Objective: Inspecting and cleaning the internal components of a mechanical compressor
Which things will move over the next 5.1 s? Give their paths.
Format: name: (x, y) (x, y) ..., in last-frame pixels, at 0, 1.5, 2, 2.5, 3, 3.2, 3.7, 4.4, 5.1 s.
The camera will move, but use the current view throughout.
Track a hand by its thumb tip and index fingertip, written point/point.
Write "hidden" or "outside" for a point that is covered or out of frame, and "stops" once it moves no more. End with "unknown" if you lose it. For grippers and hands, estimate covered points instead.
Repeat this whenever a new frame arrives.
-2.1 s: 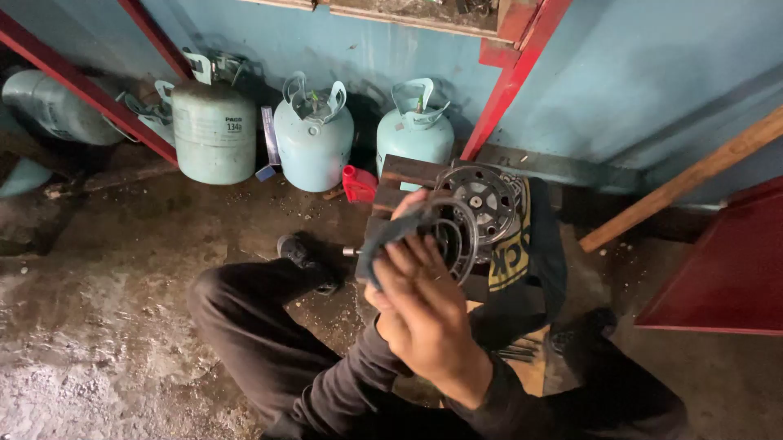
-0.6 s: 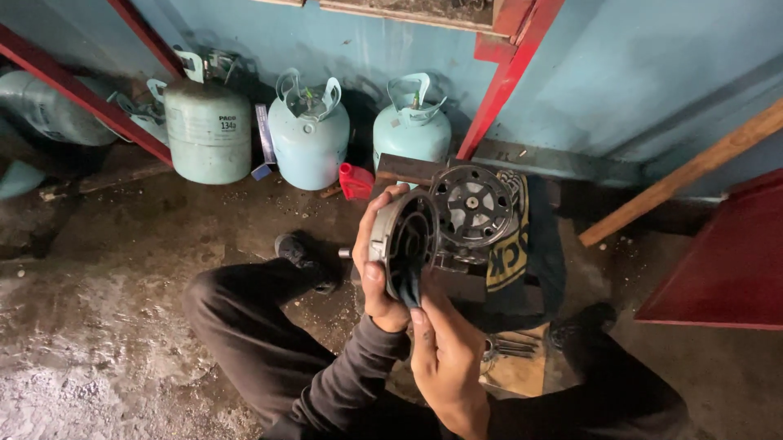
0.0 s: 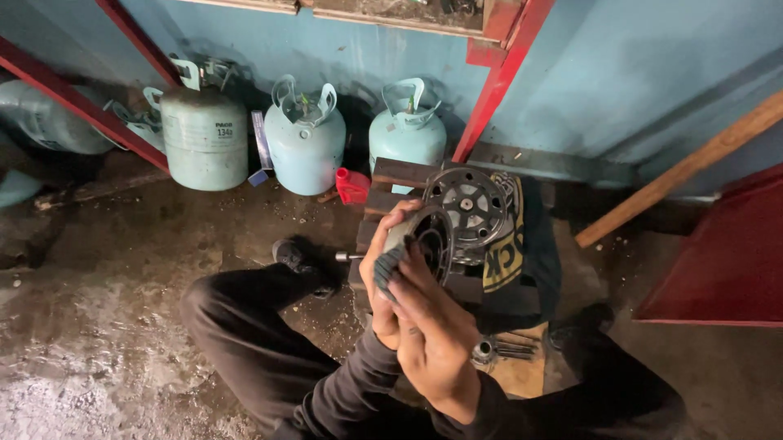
round metal compressor head cover: (422, 248) (415, 257) (373, 254) (356, 241) (379, 240) (383, 236) (396, 247) (411, 263) (419, 273)
dark cloth with yellow lettering: (514, 269) (484, 306) (510, 273) (514, 275) (521, 276) (509, 270) (474, 266) (518, 261) (531, 258)
left hand: (393, 288)/(408, 210) (359, 230)/(408, 197) (305, 234)/(349, 195) (295, 233)/(323, 214) (327, 222)/(371, 194) (330, 217)/(375, 193) (337, 229)/(390, 194) (363, 243)/(412, 204) (391, 254)/(436, 214)
right hand: (394, 298)/(389, 278) (466, 233)/(441, 218) (552, 239)/(541, 224) (552, 232)/(554, 217) (598, 200)/(596, 186) (544, 230)/(536, 198) (481, 269)/(482, 251) (423, 289)/(405, 259) (443, 281)/(424, 249)

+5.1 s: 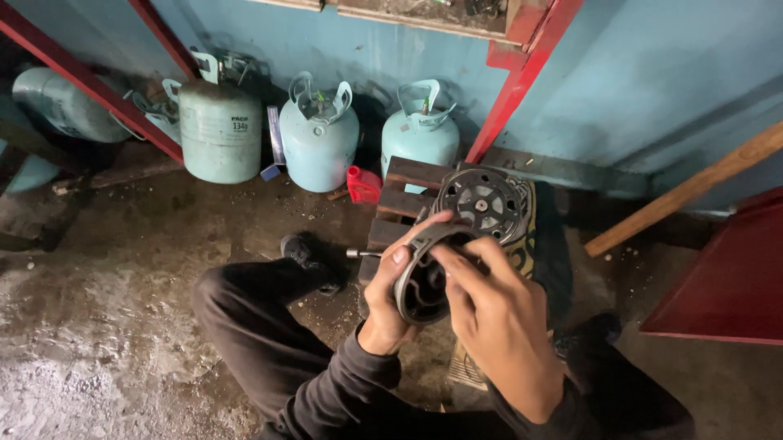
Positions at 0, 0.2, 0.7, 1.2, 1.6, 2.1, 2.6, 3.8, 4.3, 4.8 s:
dark cloth with yellow lettering: (544, 263) (541, 261) (499, 296) (545, 260) (546, 256) (550, 259) (546, 261) (531, 257) (525, 271) (542, 259)
left hand: (404, 254)/(449, 216) (404, 254)/(444, 213) (389, 239)/(449, 213) (373, 254)/(449, 214) (395, 264)/(446, 219) (408, 267)/(451, 220) (409, 250)/(464, 226) (376, 228)/(434, 209) (378, 234)/(426, 207) (380, 236)/(436, 219)
right hand: (455, 283)/(438, 250) (441, 289)/(420, 259) (506, 277)/(494, 255) (467, 280)/(452, 243) (489, 291)/(471, 258) (476, 276)/(461, 244) (462, 282)/(441, 259) (495, 288)/(470, 277) (459, 330)/(444, 294) (490, 279)/(468, 255)

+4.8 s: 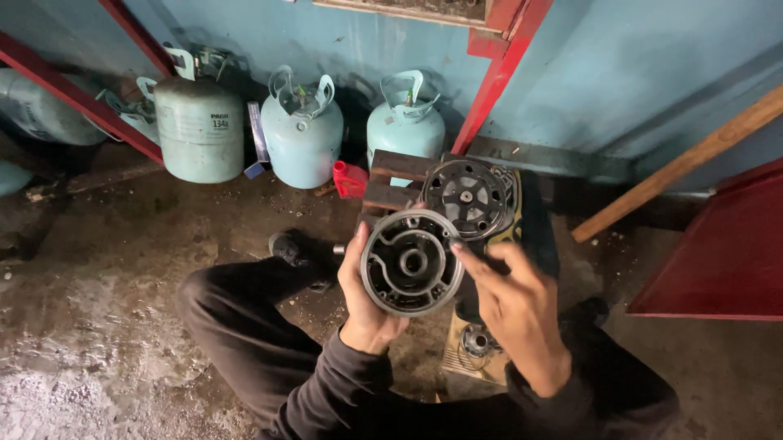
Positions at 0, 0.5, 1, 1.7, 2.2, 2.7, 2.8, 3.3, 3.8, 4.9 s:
round metal compressor head cover: (412, 262) (412, 262) (430, 276) (430, 277) (408, 263) (419, 270) (414, 270) (427, 257) (455, 249) (472, 243)
dark cloth with yellow lettering: (529, 244) (531, 246) (502, 304) (505, 296) (526, 266) (530, 253) (527, 254) (519, 257) (543, 248) (538, 268)
left hand: (363, 228)/(421, 208) (362, 221)/(406, 207) (385, 233)/(430, 232) (390, 227)/(431, 233) (364, 220)/(425, 211) (377, 226)/(437, 221) (373, 217)/(419, 214) (367, 222)/(411, 206) (403, 237)/(428, 197) (415, 243)/(426, 202)
right hand: (478, 267)/(454, 244) (477, 270)/(450, 260) (476, 237)/(437, 242) (495, 241)/(458, 240) (580, 184)/(567, 167) (633, 98)/(651, 37) (578, 125)/(591, 85) (563, 221)/(587, 189) (480, 263)/(491, 216) (584, 250)/(592, 231)

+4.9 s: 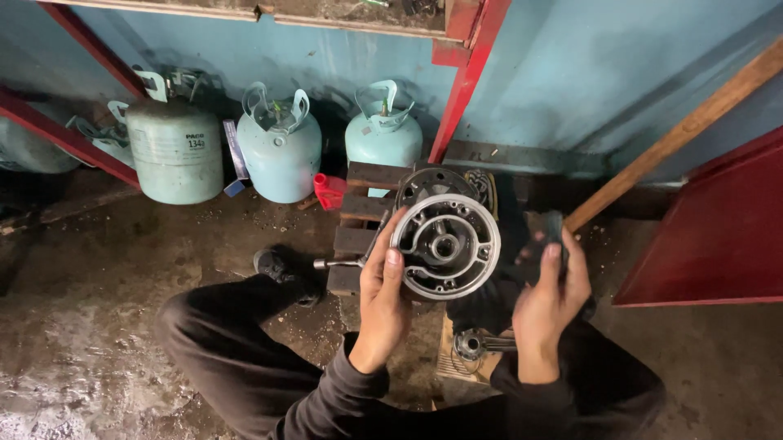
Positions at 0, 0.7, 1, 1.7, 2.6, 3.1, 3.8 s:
round metal compressor head cover: (445, 246) (402, 259) (339, 238) (423, 257) (489, 264) (457, 296) (449, 299)
dark cloth with yellow lettering: (509, 266) (494, 257) (498, 253) (525, 232) stops
left hand: (389, 249)/(400, 209) (348, 255)/(380, 222) (287, 256)/(299, 218) (370, 257)/(382, 218) (455, 292)/(443, 231) (429, 318)/(455, 217) (404, 315)/(445, 263)
right hand: (555, 246)/(562, 227) (519, 272)/(515, 261) (482, 259)/(500, 227) (482, 298)/(490, 245) (513, 307)/(540, 269) (479, 336)/(493, 333) (511, 333)/(517, 321)

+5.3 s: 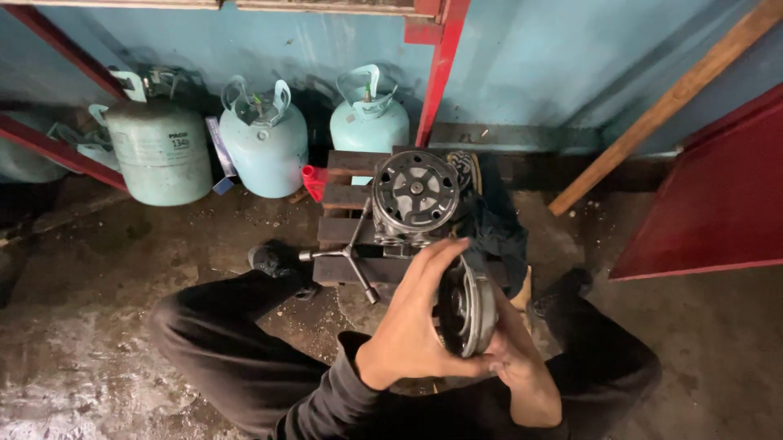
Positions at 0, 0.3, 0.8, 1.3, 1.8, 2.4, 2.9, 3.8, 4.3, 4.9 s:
round metal compressor head cover: (465, 303) (475, 311) (511, 278) (543, 256) (573, 274) (566, 278) (567, 273) (503, 257) (502, 255) (497, 255)
left hand: (494, 360)/(467, 242) (484, 365)/(478, 254) (491, 348)/(510, 226) (536, 294)/(546, 259) (562, 351)/(582, 307) (524, 332)/(547, 314) (513, 324)/(533, 307) (491, 305)/(500, 269) (477, 288)/(480, 255) (480, 295)/(478, 254)
right hand: (489, 339)/(470, 276) (480, 359)/(478, 274) (492, 331)/(531, 244) (505, 302)/(585, 220) (560, 327)/(577, 239) (511, 354)/(528, 285) (541, 321)/(558, 229) (474, 306)/(544, 234) (471, 310)/(562, 240) (468, 304)/(553, 222)

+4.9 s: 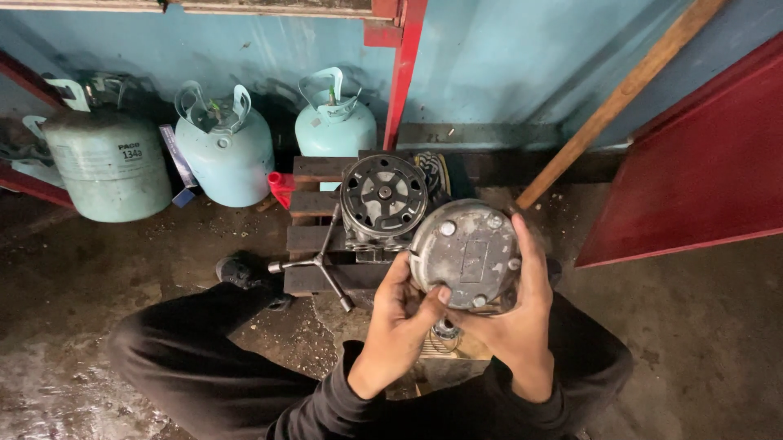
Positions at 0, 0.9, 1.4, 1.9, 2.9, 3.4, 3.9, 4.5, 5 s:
round metal compressor head cover: (465, 254) (448, 264) (435, 274) (452, 285) (502, 253) (501, 247) (506, 235) (481, 216) (466, 232)
left hand: (449, 296)/(446, 255) (425, 275)/(429, 250) (385, 268)/(417, 241) (431, 297)/(443, 262) (424, 344)/(442, 311) (430, 334)/(443, 322) (360, 288)/(345, 279) (346, 278)/(339, 272) (332, 261)/(360, 234)
right hand: (439, 305)/(516, 219) (425, 314)/(497, 227) (413, 336)/(475, 233) (431, 348)/(478, 232) (531, 315)/(468, 218) (558, 286)/(473, 210) (573, 257)/(478, 201) (539, 229)/(445, 186) (460, 315)/(457, 178)

